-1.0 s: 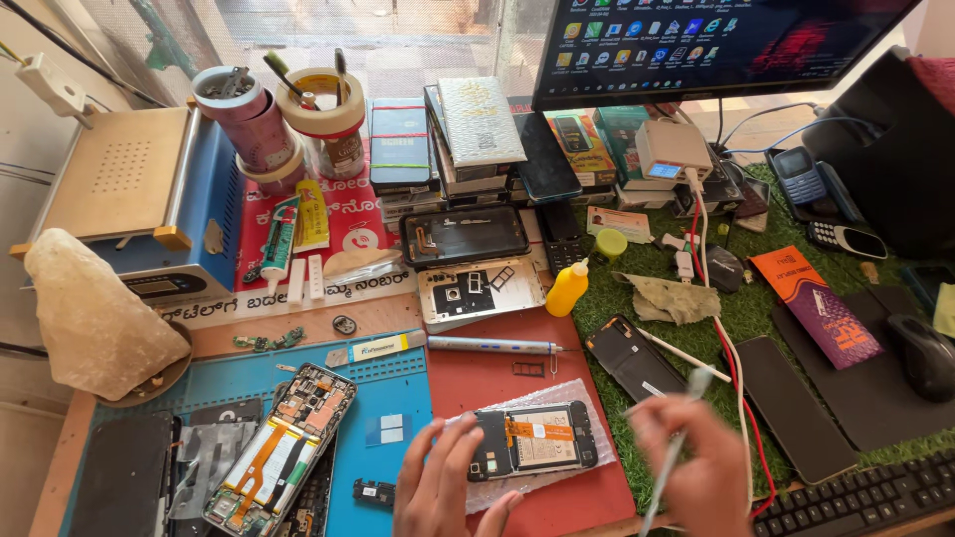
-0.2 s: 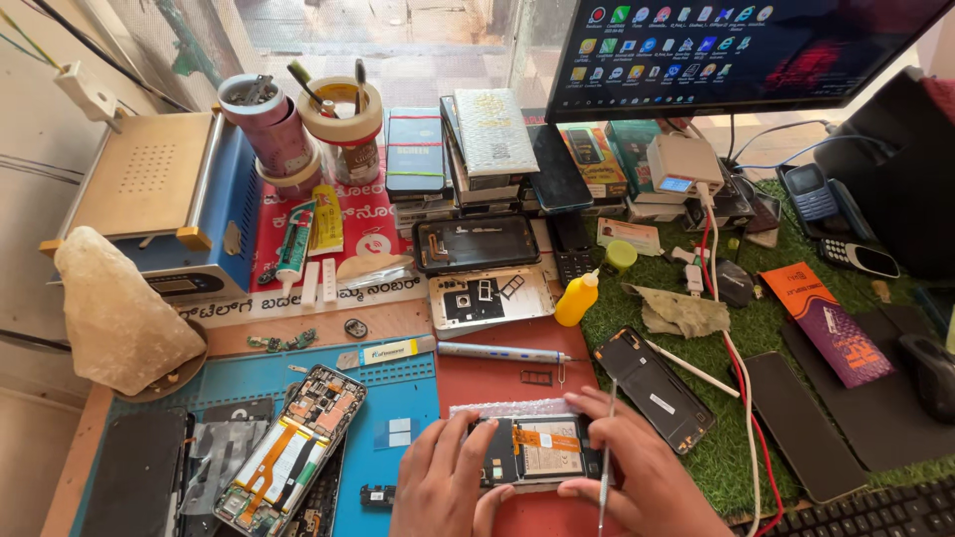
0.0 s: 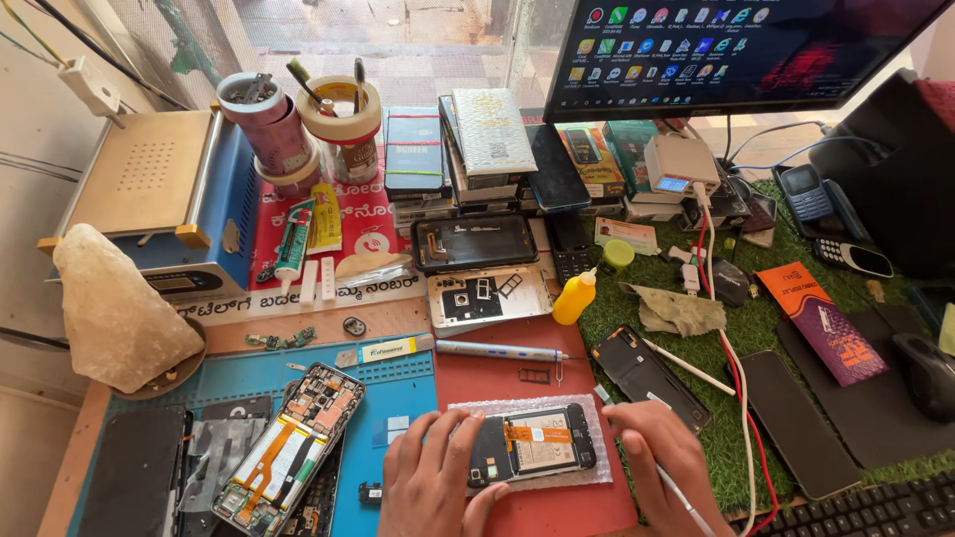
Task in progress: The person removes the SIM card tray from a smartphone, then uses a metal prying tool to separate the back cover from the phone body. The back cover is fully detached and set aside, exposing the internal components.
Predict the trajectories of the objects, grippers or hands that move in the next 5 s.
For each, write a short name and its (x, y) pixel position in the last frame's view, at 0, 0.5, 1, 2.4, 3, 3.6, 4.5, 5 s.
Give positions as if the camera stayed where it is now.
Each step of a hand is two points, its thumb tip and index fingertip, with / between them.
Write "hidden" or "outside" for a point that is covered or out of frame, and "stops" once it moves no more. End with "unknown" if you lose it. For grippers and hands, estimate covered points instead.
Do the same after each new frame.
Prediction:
metal prying tool: (657, 470) (650, 425) (737, 365) (687, 375) stops
black smartphone: (795, 424) (795, 424) (795, 424) (795, 424) (795, 424) (795, 424) (802, 414) (839, 370)
orange and purple packet: (822, 322) (822, 322) (822, 322) (827, 309) (841, 298) (858, 306) stops
right hand: (626, 426)/(612, 412) (639, 428)/(638, 393) (736, 403)/(730, 367) (818, 328)/(844, 311) (818, 317)/(849, 304) (756, 279)/(752, 259) (781, 453)/(812, 394) (832, 389)/(859, 370)

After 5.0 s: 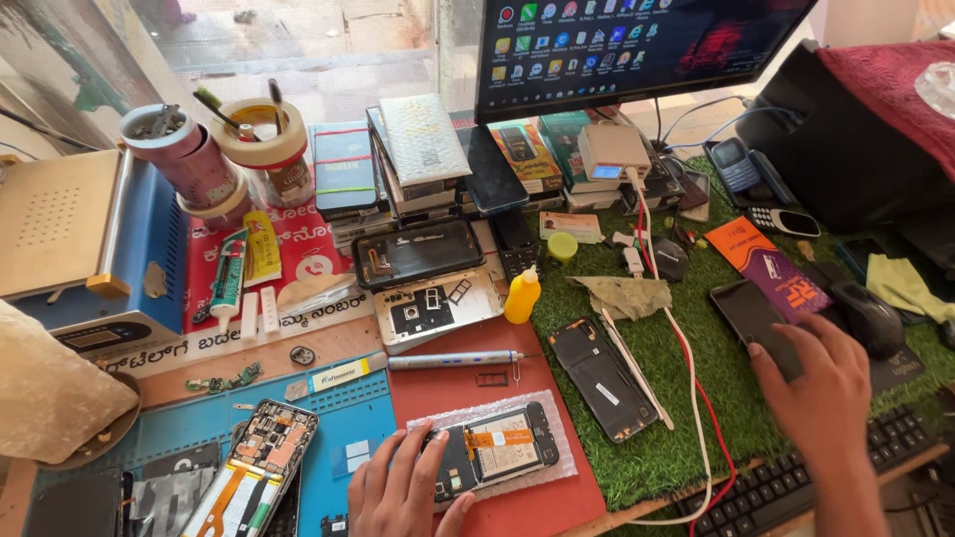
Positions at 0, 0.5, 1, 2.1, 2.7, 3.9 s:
silver electric screwdriver: (454, 358) (454, 358) (454, 358) (610, 277) (629, 338) (636, 347)
black phone back cover: (603, 379) (603, 379) (609, 362) hidden (594, 339) (594, 339)
left hand: (468, 492)/(439, 436) (465, 493)/(434, 439) (466, 491)/(437, 434) (465, 488)/(437, 432) (481, 418)/(488, 396) (432, 308)/(433, 308)
right hand: (762, 346)/(782, 325) (649, 359)/(639, 344) (600, 392)/(624, 348) (579, 320)/(557, 304) (626, 356)/(609, 327) (643, 357)/(612, 343)

